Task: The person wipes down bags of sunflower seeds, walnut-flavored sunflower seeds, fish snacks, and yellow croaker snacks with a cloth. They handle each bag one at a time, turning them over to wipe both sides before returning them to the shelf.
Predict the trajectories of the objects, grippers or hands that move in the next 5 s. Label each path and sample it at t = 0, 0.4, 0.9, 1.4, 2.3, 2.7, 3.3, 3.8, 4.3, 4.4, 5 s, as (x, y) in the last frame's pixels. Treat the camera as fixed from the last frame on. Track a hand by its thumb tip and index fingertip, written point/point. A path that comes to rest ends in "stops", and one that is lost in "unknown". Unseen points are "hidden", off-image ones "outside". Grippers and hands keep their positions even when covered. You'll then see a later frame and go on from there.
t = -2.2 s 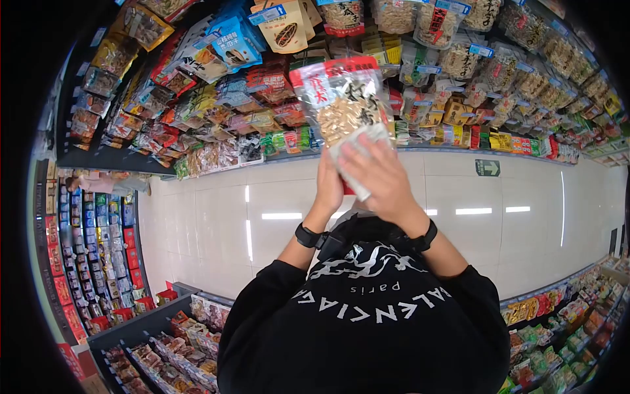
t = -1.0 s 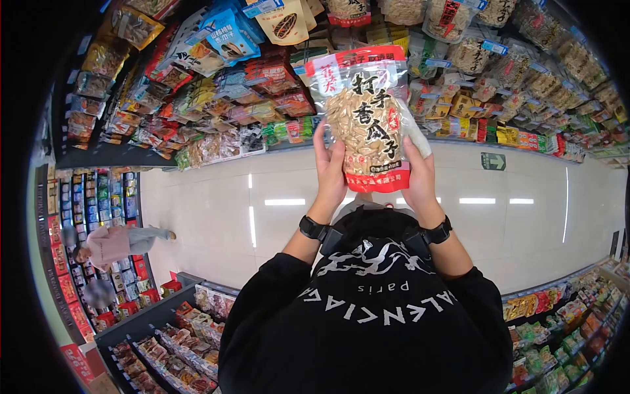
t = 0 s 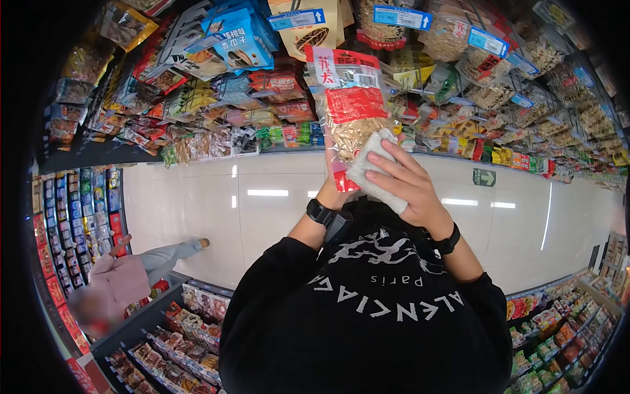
clear and red sunflower seed bag: (352, 118) (380, 111) (401, 118) (388, 115) (404, 96) (410, 92) (404, 59) (398, 45) (398, 41) (396, 43) (390, 29)
white cloth: (377, 169) (416, 96) (427, 81) (419, 96) (436, 135) (437, 129) (428, 98) (425, 83) (422, 76) (420, 71) (414, 62)
left hand: (317, 125)/(376, 111) (331, 105)/(393, 106) (358, 108)/(418, 114) (346, 112)/(407, 109) (386, 108)/(354, 86) (386, 95)/(371, 83) (392, 32)/(383, 24) (390, 34)/(381, 25) (392, 37)/(383, 29) (391, 42)/(384, 32) (369, 72)/(362, 65)
right hand: (380, 189)/(368, 172) (420, 107)/(414, 82) (432, 94)/(423, 71) (424, 110)/(416, 90) (432, 110)/(427, 107) (436, 102)/(431, 102) (427, 70)/(423, 71) (424, 54)/(419, 55) (422, 46)/(418, 48) (420, 41)/(416, 43) (419, 37)/(422, 34)

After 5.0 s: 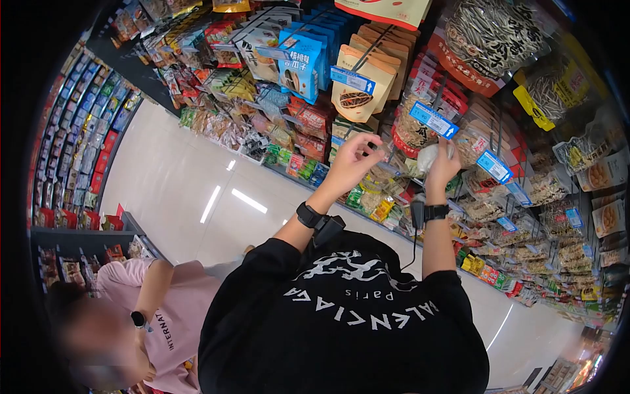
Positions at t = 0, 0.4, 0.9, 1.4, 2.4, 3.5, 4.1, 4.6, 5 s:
white cloth: (427, 159) (393, 178) (385, 194) (390, 200) (356, 118) (386, 153) (343, 138) (327, 133) (286, 139)
cream and orange sunflower seed pouch: (360, 85) (360, 85) (360, 85) (360, 85) (356, 80) (325, 139) (331, 148) (317, 141) (297, 124)
left hand: (383, 155)/(381, 146) (380, 182)/(377, 163) (373, 181)/(372, 165) (382, 185)/(384, 169) (335, 101)/(331, 84) (320, 155)/(328, 147) (317, 142)/(330, 150) (304, 140)/(315, 147) (283, 125)/(301, 128)
right hand: (442, 139)/(446, 137) (393, 170)/(402, 154) (389, 190)/(388, 180) (393, 199)/(392, 191) (362, 116)/(374, 103) (385, 159)/(398, 154) (336, 152)/(342, 132) (326, 152)/(324, 127) (288, 157)/(280, 135)

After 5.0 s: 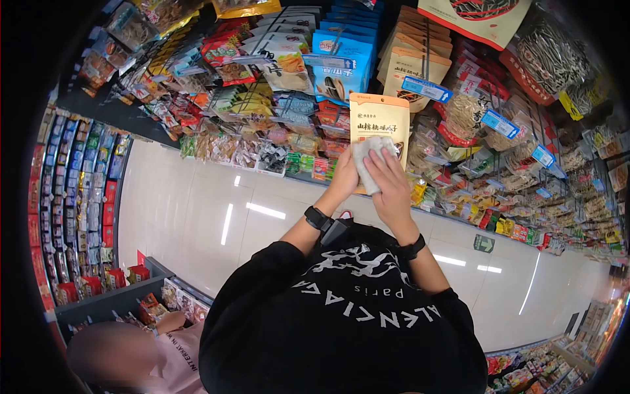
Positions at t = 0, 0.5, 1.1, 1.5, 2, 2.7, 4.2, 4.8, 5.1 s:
white cloth: (373, 162) (396, 155) (395, 169) (413, 157) (391, 160) (421, 149) (426, 172) (402, 160) (422, 154)
cream and orange sunflower seed pouch: (378, 143) (370, 141) (367, 132) (388, 149) (398, 153) (401, 157) (392, 138) (387, 155) (389, 155)
left hand: (357, 144)/(372, 143) (347, 139)/(365, 138) (344, 134)/(361, 129) (367, 147)/(379, 149) (373, 152)/(384, 150) (379, 157)/(386, 161) (375, 140)/(365, 128) (351, 137)/(390, 140) (352, 133)/(393, 141)
right hand: (377, 180)/(367, 159) (398, 171)/(394, 151) (397, 183)/(392, 166) (413, 172)/(415, 150) (392, 179)/(386, 158) (417, 163)/(419, 140) (414, 167)/(418, 157) (404, 168)/(407, 150) (420, 167)/(426, 143)

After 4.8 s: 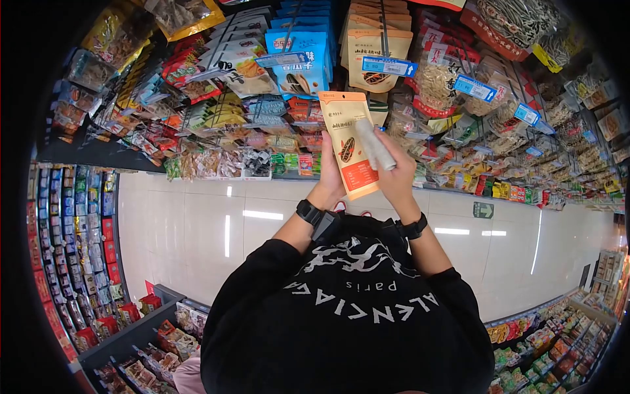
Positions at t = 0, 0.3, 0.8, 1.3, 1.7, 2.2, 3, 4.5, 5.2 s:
white cloth: (375, 144) (395, 134) (360, 161) (360, 158) (346, 172) (379, 156) (358, 172) (390, 141) (388, 178)
cream and orange sunflower seed pouch: (352, 144) (355, 143) (359, 144) (359, 145) (344, 137) (326, 140) (315, 136) (362, 153) (362, 148)
left hand: (319, 131)/(361, 125) (319, 127)/(363, 126) (322, 127)/(365, 126) (327, 129)/(365, 131) (309, 122)/(357, 120) (291, 127)/(335, 118) (289, 128)/(311, 111) (337, 139)/(368, 144) (376, 158)/(358, 119)
right hand: (380, 152)/(379, 133) (396, 147)/(397, 121) (368, 178)/(354, 155) (368, 173)/(351, 152) (359, 185)/(336, 166) (384, 169)/(377, 148) (357, 175)/(352, 157) (395, 150)/(387, 132) (384, 168)/(380, 155)

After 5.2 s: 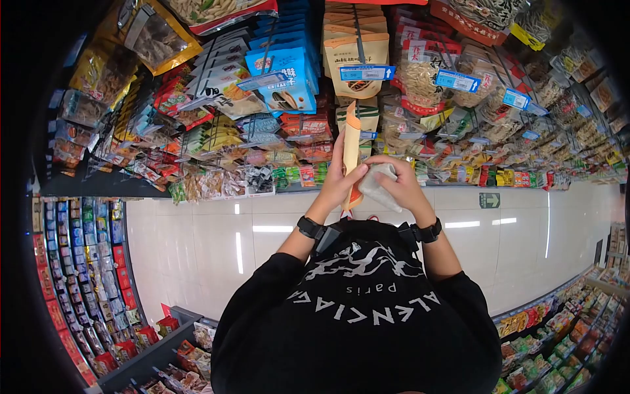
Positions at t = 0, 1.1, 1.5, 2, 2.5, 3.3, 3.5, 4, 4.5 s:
white cloth: (380, 185) (391, 184) (387, 189) (397, 155) (388, 123) (380, 106) (381, 105) (381, 92) (385, 114)
cream and orange sunflower seed pouch: (351, 158) (357, 149) (368, 148) (373, 137) (368, 104) (366, 86) (367, 84) (362, 73) (362, 76)
left hand: (366, 166)/(344, 130) (370, 172)/(347, 130) (370, 178)/(351, 128) (348, 127)/(349, 131) (346, 97)/(324, 79) (356, 82)/(345, 62) (360, 84)/(350, 63) (364, 91)/(348, 69) (381, 120)/(380, 111)
right hand: (375, 175)/(369, 163) (380, 167)/(378, 159) (375, 168)/(373, 160) (397, 125)/(394, 120) (384, 95)/(385, 94) (383, 75)/(383, 70) (385, 76)/(385, 71) (377, 53)/(379, 57) (399, 88)/(396, 88)

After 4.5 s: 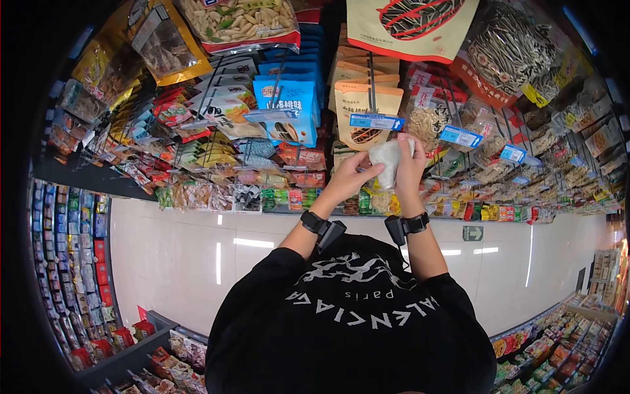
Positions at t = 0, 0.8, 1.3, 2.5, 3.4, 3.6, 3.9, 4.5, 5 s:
white cloth: (386, 162) (351, 206) (314, 165) (306, 206) (288, 249) (305, 236) (257, 269) (266, 267) (299, 263)
blue sunflower seed bag: (286, 112) (286, 112) (286, 112) (266, 191) (276, 241) (281, 248) (251, 225) (232, 227) (232, 234)
left hand: (382, 168)/(381, 157) (336, 200)/(335, 198) (270, 160)/(262, 145) (265, 211)/(258, 186) (262, 250)/(265, 227) (267, 260)/(272, 237) (235, 239)/(241, 219) (227, 247)/(224, 224) (226, 250)/(221, 225)
right hand: (403, 137)/(400, 136) (353, 204)/(350, 197) (317, 158)/(325, 140) (312, 203)/(316, 192) (298, 259)/(284, 244) (305, 249)/(298, 228) (269, 283)/(249, 272) (275, 277)/(259, 268) (300, 254)/(297, 238)

